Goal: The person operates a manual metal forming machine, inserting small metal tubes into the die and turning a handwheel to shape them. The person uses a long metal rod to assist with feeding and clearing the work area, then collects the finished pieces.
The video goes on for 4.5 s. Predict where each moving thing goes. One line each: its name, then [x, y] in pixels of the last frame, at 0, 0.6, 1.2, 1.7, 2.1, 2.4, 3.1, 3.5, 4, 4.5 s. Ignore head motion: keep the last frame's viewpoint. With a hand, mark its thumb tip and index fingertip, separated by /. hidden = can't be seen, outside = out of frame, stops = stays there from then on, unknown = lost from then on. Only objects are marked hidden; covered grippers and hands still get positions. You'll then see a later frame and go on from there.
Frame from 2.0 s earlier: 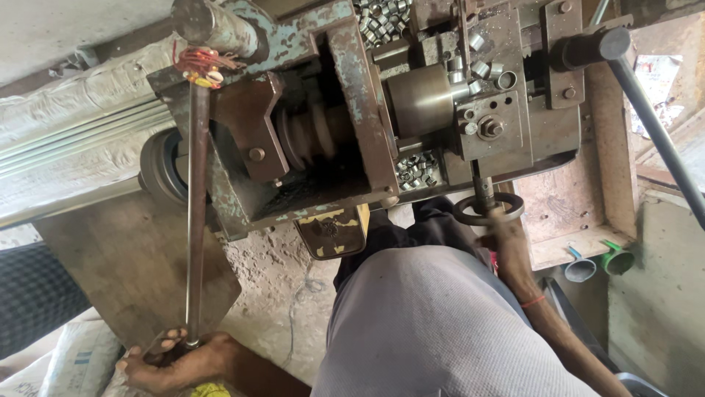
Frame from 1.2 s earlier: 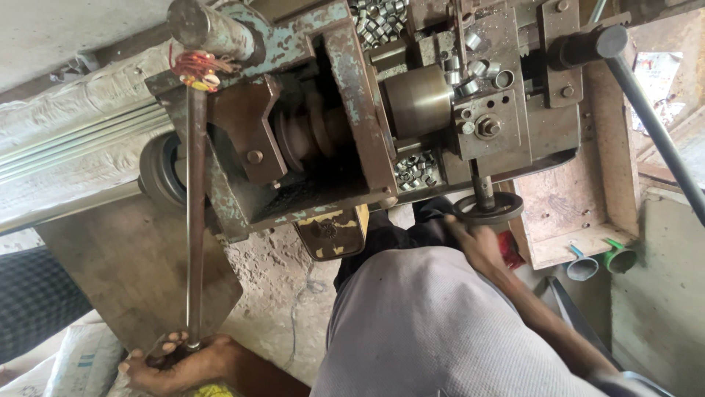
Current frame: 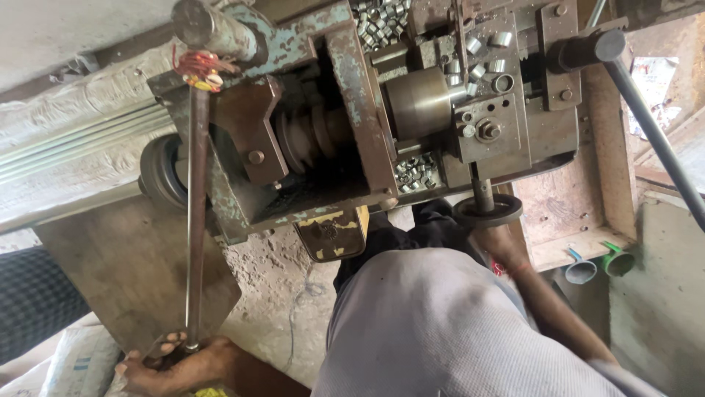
left hand: [132, 372]/[138, 350] [123, 374]/[144, 349] [121, 374]/[137, 350] [151, 363]/[149, 353] [118, 369]/[143, 350] [123, 372]/[142, 348] [124, 366]/[151, 349] [121, 368]/[142, 351] stops
right hand: [482, 218]/[475, 211] [539, 194]/[509, 221] [492, 210]/[485, 214] [474, 213]/[469, 205] [491, 215]/[487, 208] [505, 204]/[486, 219] [475, 215]/[473, 229] [492, 225]/[484, 229] [466, 225]/[465, 227] [477, 220]/[472, 225]

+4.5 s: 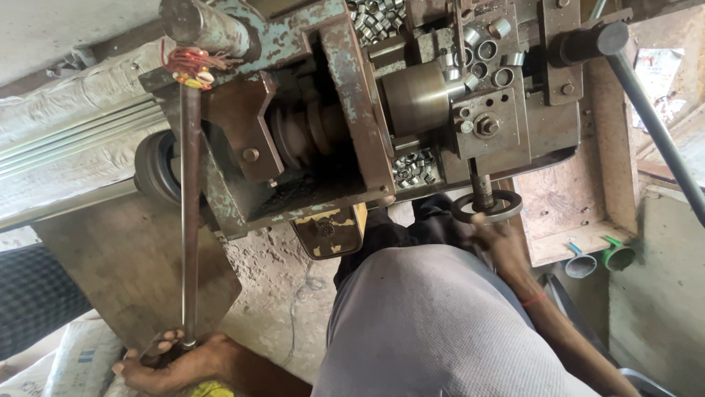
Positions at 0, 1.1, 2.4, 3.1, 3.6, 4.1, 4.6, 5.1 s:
right hand: [477, 216]/[472, 221] [476, 210]/[476, 212] [506, 204]/[486, 215] [485, 209]/[478, 230] [480, 230]/[473, 223] [472, 220]/[466, 215] [504, 205]/[487, 219] [544, 191]/[514, 222]

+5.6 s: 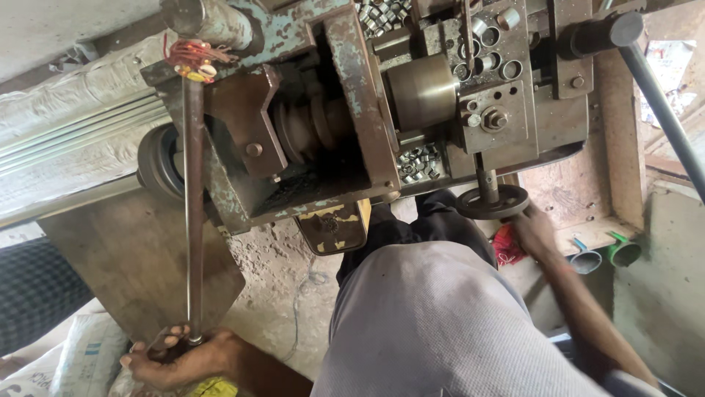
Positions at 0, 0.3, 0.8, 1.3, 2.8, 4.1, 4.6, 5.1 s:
left hand: [125, 361]/[144, 342] [150, 354]/[142, 348] [128, 361]/[146, 342] [134, 361]/[146, 342] [123, 365]/[144, 343] [128, 363]/[146, 346] [131, 365]/[146, 346] [126, 361]/[145, 342]
right hand: [504, 216]/[501, 211] [475, 219]/[474, 215] [497, 215]/[485, 211] [541, 197]/[508, 201] [471, 220]/[469, 215] [476, 213]/[474, 226] [480, 232]/[476, 218] [485, 222]/[477, 217]

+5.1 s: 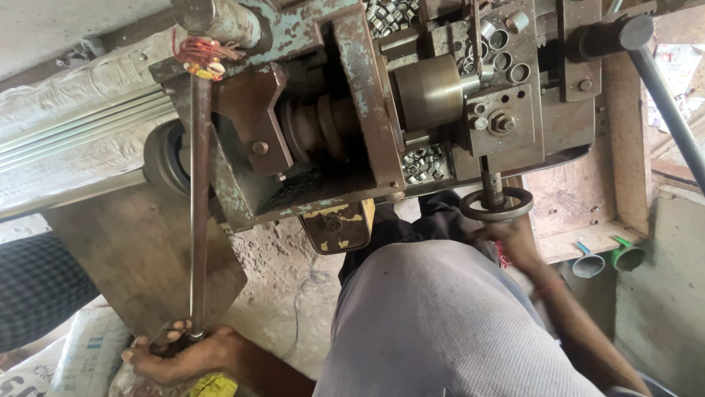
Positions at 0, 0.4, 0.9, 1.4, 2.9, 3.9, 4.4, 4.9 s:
right hand: [488, 221]/[480, 216] [486, 209]/[476, 224] [551, 189]/[520, 220] [478, 210]/[476, 210] [550, 194]/[518, 206] [491, 228]/[481, 221] [481, 224]/[477, 220] [506, 207]/[489, 217]

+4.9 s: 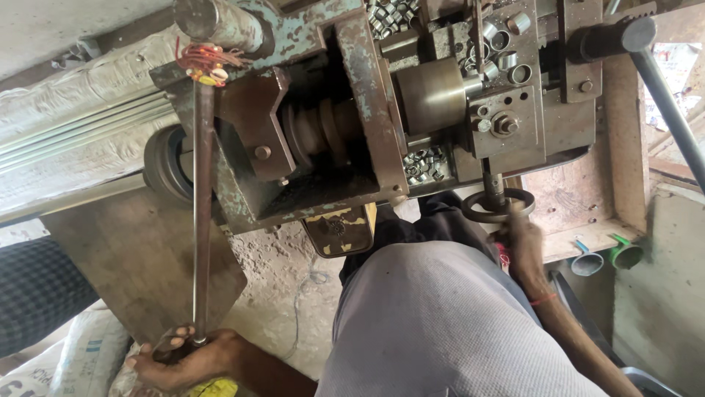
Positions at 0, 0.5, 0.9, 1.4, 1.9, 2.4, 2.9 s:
right hand: [506, 206]/[490, 216] [556, 192]/[529, 227] [473, 213]/[473, 210] [488, 216]/[479, 208] [501, 211]/[495, 207] [550, 196]/[515, 210] [510, 206]/[496, 223]

